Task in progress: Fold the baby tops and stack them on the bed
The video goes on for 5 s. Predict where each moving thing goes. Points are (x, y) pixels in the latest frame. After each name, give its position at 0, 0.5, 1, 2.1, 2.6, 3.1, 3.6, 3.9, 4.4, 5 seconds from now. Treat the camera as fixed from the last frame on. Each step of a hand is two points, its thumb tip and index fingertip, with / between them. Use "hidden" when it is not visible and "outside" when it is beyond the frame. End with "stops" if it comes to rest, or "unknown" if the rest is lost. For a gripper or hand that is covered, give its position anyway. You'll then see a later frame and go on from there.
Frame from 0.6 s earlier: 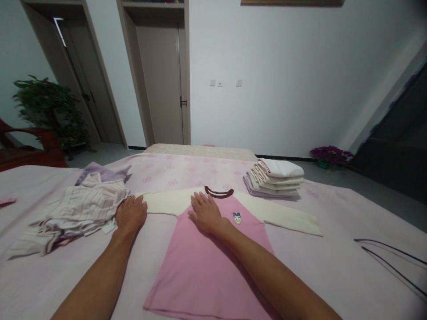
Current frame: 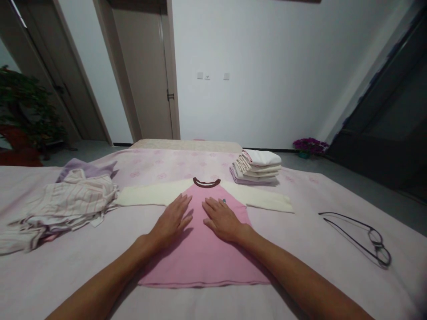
left hand: (188, 219)/(191, 200) (184, 284)/(198, 287) (194, 248)/(202, 251) unknown
right hand: (204, 221)/(202, 205) (209, 268)/(198, 239) (211, 250)/(204, 249) (223, 213)/(220, 202) stops

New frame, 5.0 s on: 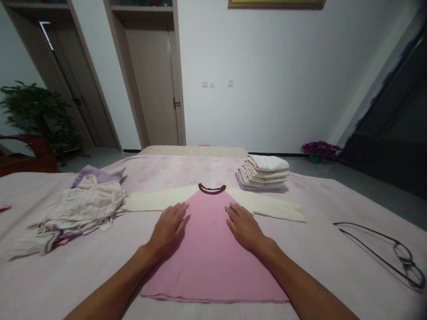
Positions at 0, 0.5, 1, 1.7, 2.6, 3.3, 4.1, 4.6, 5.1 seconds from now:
loose pile of striped and lilac baby clothes: (79, 207) (78, 207) (65, 208) (69, 207) stops
left hand: (184, 219)/(187, 207) (123, 206)/(129, 193) (119, 207)/(124, 203) (191, 198)/(191, 189) (153, 199)/(148, 191) (143, 202)/(136, 195) unknown
right hand: (229, 220)/(226, 209) (229, 220)/(226, 209) (229, 220)/(226, 209) (229, 220)/(226, 209) (250, 204)/(251, 197) (285, 207)/(290, 201) (291, 209)/(292, 201) (292, 209)/(290, 201) (246, 203)/(243, 198)

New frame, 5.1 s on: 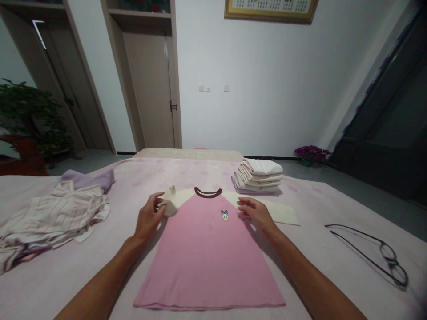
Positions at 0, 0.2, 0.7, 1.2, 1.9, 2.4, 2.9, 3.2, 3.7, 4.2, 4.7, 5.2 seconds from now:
pink baby top with cream sleeves: (208, 241) (208, 241) (205, 242) (206, 241) (220, 242) (218, 239) stops
left hand: (164, 205)/(162, 195) (178, 216)/(179, 205) (182, 217)/(182, 206) (157, 260)/(150, 261) (202, 256)/(199, 264) (193, 204)/(193, 199) (191, 200)/(194, 193) stops
right hand: (241, 207)/(239, 201) (210, 219)/(209, 213) (185, 206)/(187, 204) (206, 185)/(206, 181) (219, 178)/(217, 173) (196, 251)/(193, 253) (196, 253)/(195, 251) (200, 251)/(197, 251) (199, 256)/(197, 257) (196, 267)/(196, 266) (190, 282)/(182, 253) (199, 252)/(191, 250)

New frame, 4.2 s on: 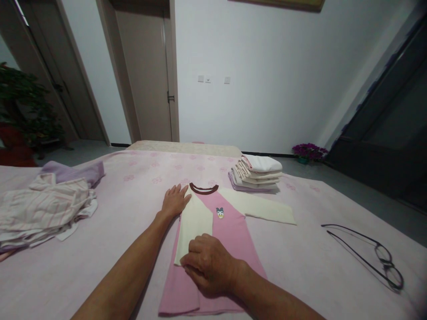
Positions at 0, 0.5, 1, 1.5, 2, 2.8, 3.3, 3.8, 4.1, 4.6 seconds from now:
left hand: (189, 196)/(187, 186) (188, 195)/(187, 187) (188, 195)/(187, 187) (187, 195)/(186, 187) (186, 195)/(186, 188) (214, 222)/(213, 207) (207, 228)/(213, 213) (209, 249)/(214, 225) stops
right hand: (187, 270)/(187, 269) (179, 287)/(172, 255) (190, 255)/(182, 252) (195, 247)/(192, 225) (190, 268)/(179, 249) (192, 263)/(191, 262) (204, 236)/(199, 238) (212, 222)/(206, 224) (244, 197)/(239, 195) (283, 206)/(286, 200)

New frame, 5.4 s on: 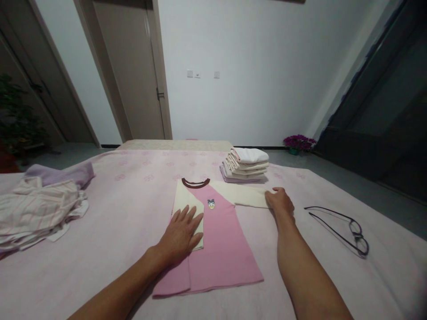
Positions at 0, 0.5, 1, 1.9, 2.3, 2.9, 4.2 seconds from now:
left hand: (200, 234)/(203, 216) (213, 230)/(216, 229) (250, 254)/(254, 250) (228, 265)/(227, 262) unknown
right hand: (269, 193)/(274, 191) (264, 189)/(266, 186) (235, 171)/(232, 160) (199, 171)/(198, 162) (201, 169)/(201, 161) (205, 175)/(205, 167) (215, 189)/(212, 181)

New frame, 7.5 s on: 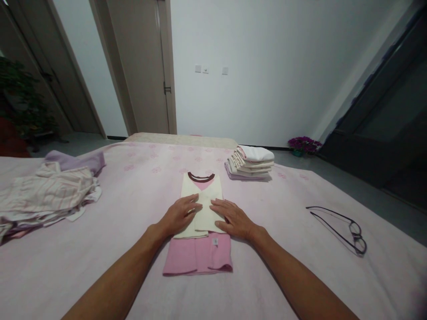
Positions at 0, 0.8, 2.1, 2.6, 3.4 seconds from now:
left hand: (194, 212)/(201, 207) (197, 227)/(198, 228) (210, 215)/(211, 200) (205, 213)/(205, 198) (202, 212)/(200, 198)
right hand: (216, 224)/(210, 208) (219, 233)/(219, 230) (219, 215)/(214, 215) unknown

